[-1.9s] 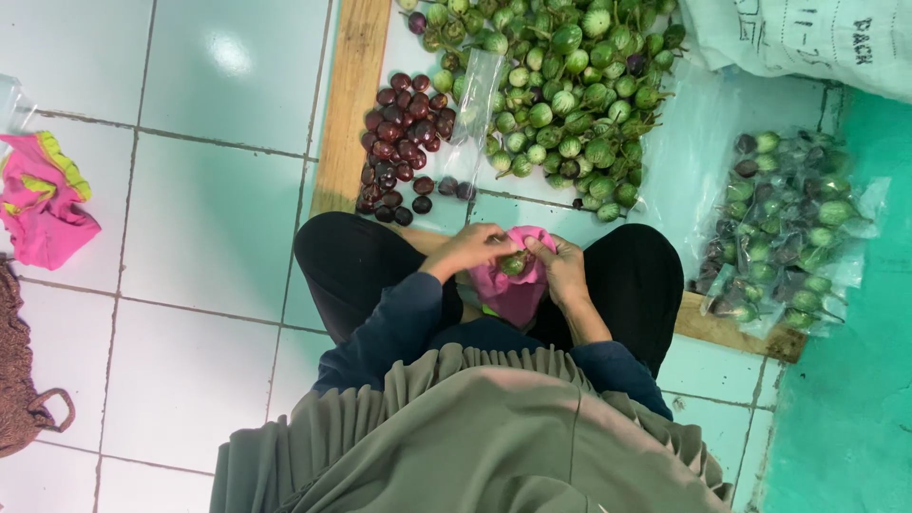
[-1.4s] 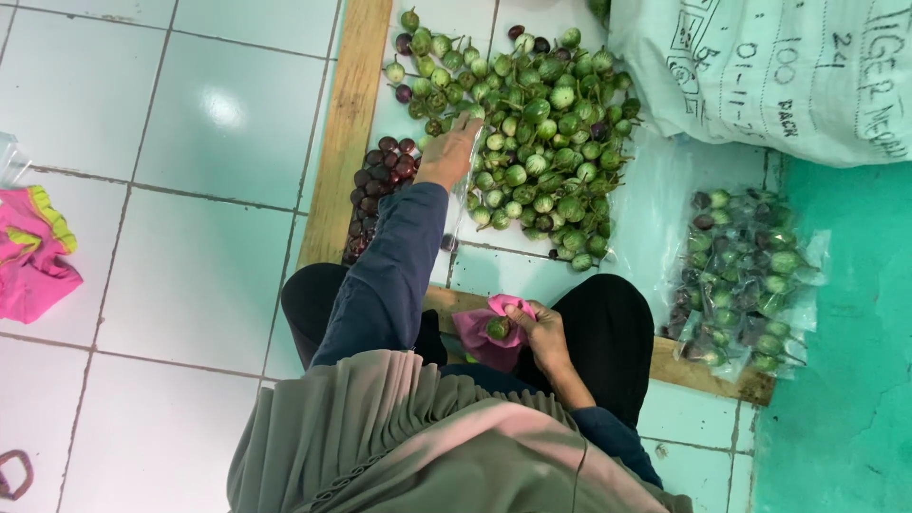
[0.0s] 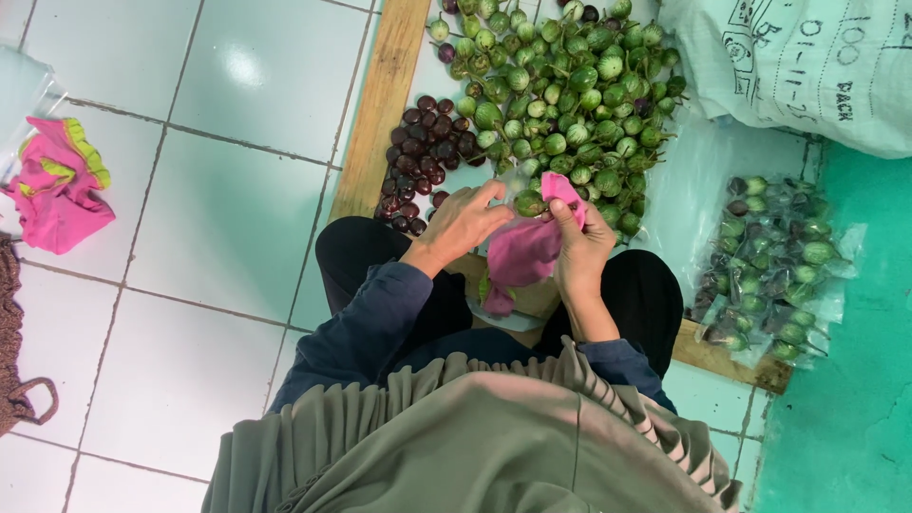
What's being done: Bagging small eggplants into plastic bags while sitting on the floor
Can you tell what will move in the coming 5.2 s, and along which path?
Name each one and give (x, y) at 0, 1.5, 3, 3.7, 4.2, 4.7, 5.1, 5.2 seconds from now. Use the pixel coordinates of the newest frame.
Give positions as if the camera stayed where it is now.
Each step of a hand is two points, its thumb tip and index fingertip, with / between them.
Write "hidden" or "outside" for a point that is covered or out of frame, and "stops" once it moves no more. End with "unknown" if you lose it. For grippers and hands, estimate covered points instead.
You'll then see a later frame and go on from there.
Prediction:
pink cloth: (524, 249) (541, 262) (540, 304) (536, 300) (527, 306) (534, 297) (520, 301) (525, 302)
clear plastic bag: (502, 192) (498, 168) (488, 148) stops
small green eggplant: hidden hidden (510, 272) (524, 279) (507, 299) (497, 287) (481, 264) (478, 259)
left hand: (509, 218)/(500, 221) (498, 168)/(501, 152) (505, 266)/(510, 269) (533, 285)/(528, 268) (531, 315)/(517, 296) (510, 300)/(509, 276) (496, 282)/(489, 254) (491, 280)/(484, 250)
right hand: (553, 200)/(557, 203) (594, 210)/(624, 199) (564, 291)/(565, 278) (555, 260)/(555, 243) (526, 270)/(524, 272) (549, 259)/(536, 254) (519, 286)/(515, 279) (544, 277)/(538, 274)

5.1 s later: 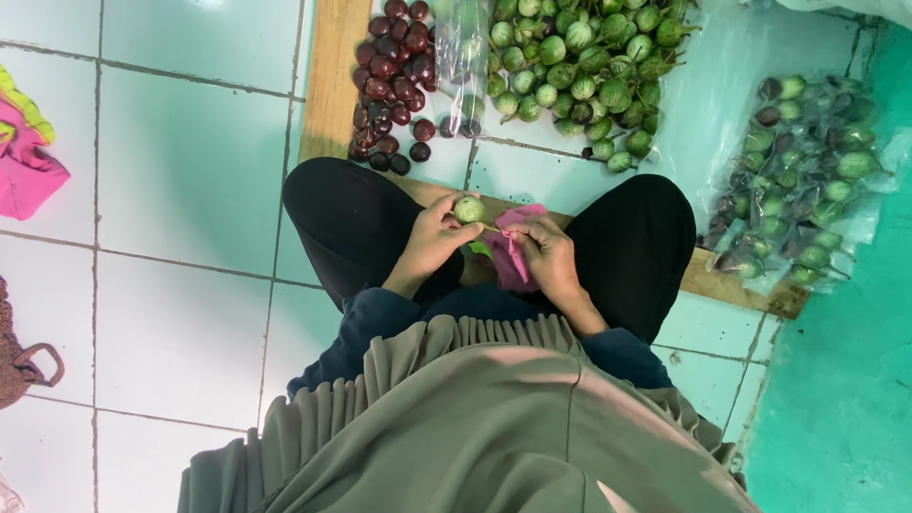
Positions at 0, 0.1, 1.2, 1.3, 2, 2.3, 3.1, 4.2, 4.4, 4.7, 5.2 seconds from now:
pink cloth: (513, 249) (519, 250) (533, 234) (532, 234) (514, 261) (516, 267) (524, 253) (512, 252) stops
small green eggplant: (469, 211) (464, 206) hidden hidden (504, 220) (509, 225) (498, 208) (463, 203) (496, 227) (518, 225) (507, 226)
left hand: (486, 231)/(477, 198) (478, 230)/(471, 194) (495, 246)/(504, 229) (497, 246)/(507, 235) (512, 235)/(512, 204) (514, 237)/(510, 206) (504, 222)/(503, 184) (469, 204)/(465, 185) (498, 219)/(497, 210) (466, 134)/(471, 128) outside
right hand: (512, 233)/(507, 226) (540, 222)/(533, 219) (488, 252)/(485, 217) (493, 254)/(487, 222) (514, 231)/(509, 211) (525, 219)/(517, 207) (545, 214)/(546, 196) (507, 232)/(512, 218) (511, 220)/(505, 223) (535, 213)/(524, 218) (526, 213)/(515, 220)

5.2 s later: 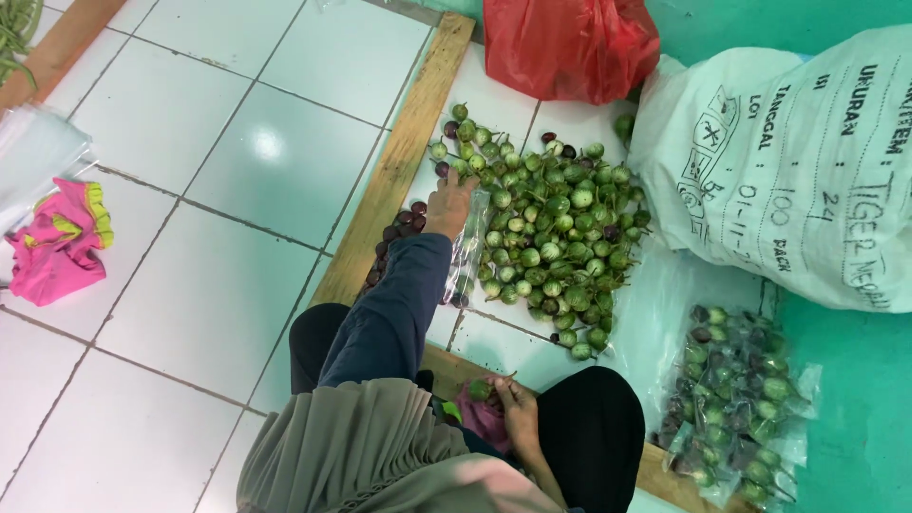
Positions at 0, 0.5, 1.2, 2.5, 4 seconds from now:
clear plastic bag: (466, 249) (459, 256) (427, 315) (425, 327) (418, 336)
small green eggplant: (480, 389) (481, 387) (465, 311) (446, 302) hidden
left hand: (454, 206)/(475, 177) (464, 216)/(471, 223) (437, 325)/(440, 326) stops
right hand: (498, 380)/(488, 385) (502, 381)/(498, 396) (494, 306)/(487, 315) (479, 292)/(468, 293) (468, 335)/(487, 298)

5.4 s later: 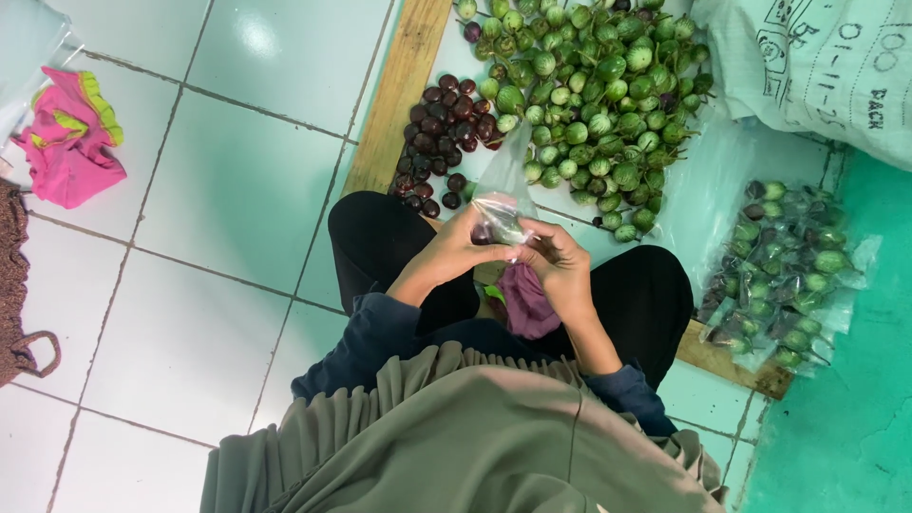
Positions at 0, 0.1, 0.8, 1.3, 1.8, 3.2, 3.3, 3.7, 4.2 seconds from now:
clear plastic bag: (503, 192) (498, 187) (428, 174) (423, 177) (443, 204) (469, 228) (473, 225) (471, 223) (485, 215)
small green eggplant: (502, 232) (498, 238) (433, 228) (428, 226) (443, 250) (441, 265) (435, 259) (436, 252) (440, 261)
small green eggplant: hidden hidden hidden (497, 177) (494, 109) (509, 127) (520, 120) (519, 124) (558, 119)
left hand: (516, 251)/(508, 204) (515, 259)/(515, 226) (460, 244)/(444, 221) (449, 244)/(435, 245) (449, 274)/(442, 273) (451, 246)/(456, 229) (456, 283)/(457, 226) (462, 283)/(456, 232) (463, 294)/(471, 250)
right hand: (515, 250)/(527, 219) (511, 249)/(515, 231) (506, 187)/(510, 162) (488, 183)/(496, 170) (503, 115)/(495, 85) (516, 136)/(520, 102) (528, 130)/(530, 96) (526, 136)/(530, 97) (557, 143)/(580, 99)

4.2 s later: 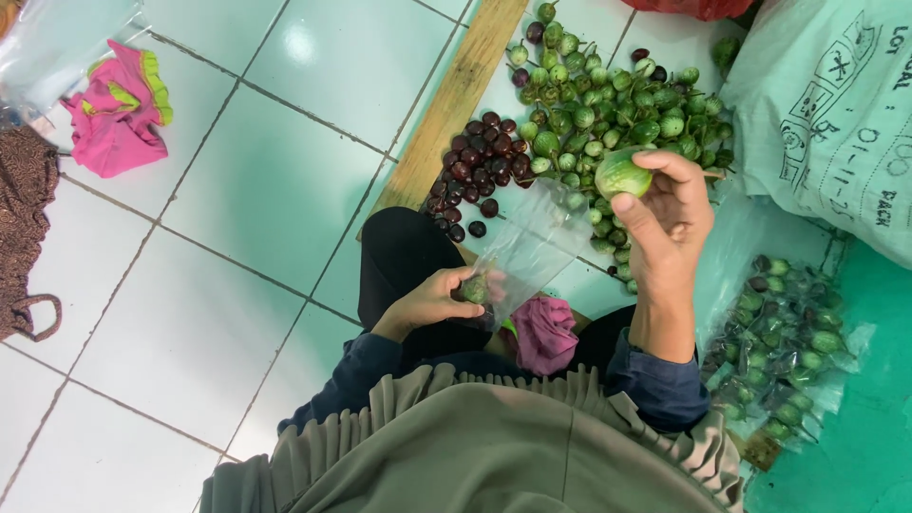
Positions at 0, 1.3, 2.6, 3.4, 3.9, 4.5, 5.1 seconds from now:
clear plastic bag: (524, 249) (538, 267) (519, 232) (532, 257) (525, 269) (527, 268) (521, 298)
small green eggplant: (475, 286) (488, 287) (488, 292) hidden hidden hidden (512, 272)
small green eggplant: (624, 174) (514, 293) (519, 296) hidden hidden hidden (532, 278)
left hand: (495, 322)/(504, 280) (496, 305)/(521, 265) (516, 286)/(521, 280) (508, 274)/(524, 273) (513, 278)/(528, 277) (521, 271)/(533, 268) (509, 300)/(523, 292)
right hand: (620, 195)/(647, 160) (574, 237)/(556, 229) (520, 245)/(524, 254) (546, 261)/(553, 255) (541, 271)/(546, 261) (548, 280)/(549, 279) (534, 332)/(540, 309)

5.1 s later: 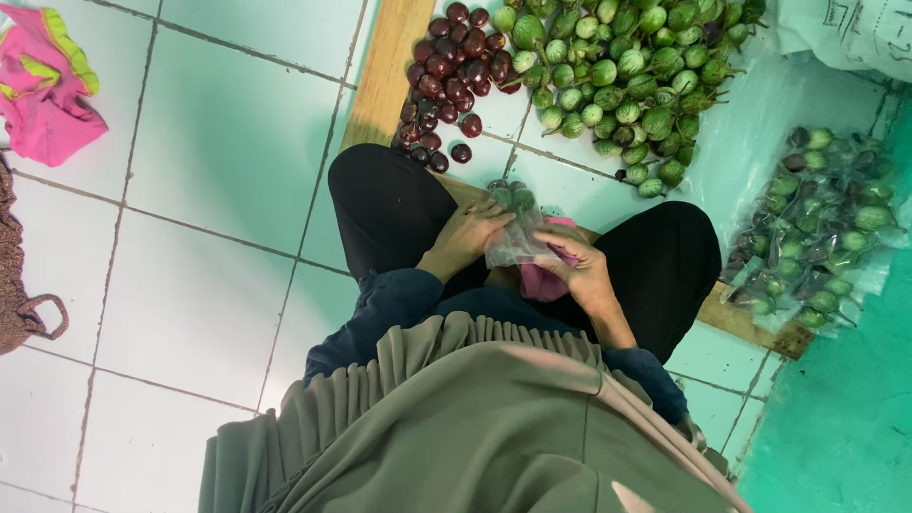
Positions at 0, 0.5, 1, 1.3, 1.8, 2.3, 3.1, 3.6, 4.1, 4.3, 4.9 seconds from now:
clear plastic bag: (513, 225) (513, 228) (521, 217) (520, 215) (517, 219) (515, 219) (519, 214) (522, 217) (519, 213) (520, 210) (566, 195)
left hand: (503, 229)/(518, 217) (503, 252)/(510, 249) (510, 232)/(513, 231) (508, 231)/(508, 233) (486, 231)/(496, 205) (495, 248)/(500, 231) (504, 241)/(506, 237) (509, 210)/(506, 212) (502, 203)/(495, 209) (503, 203)/(496, 210) (556, 177)/(546, 170)
right hand: (529, 261)/(533, 236) (533, 253)/(519, 246) (539, 240)/(536, 238) (537, 231)/(537, 244) (544, 240)/(557, 216) (530, 261)/(533, 240) (535, 253)/(538, 248) (545, 222)/(547, 224) (523, 231)/(532, 218) (520, 234)/(522, 224) (589, 206)/(579, 213)

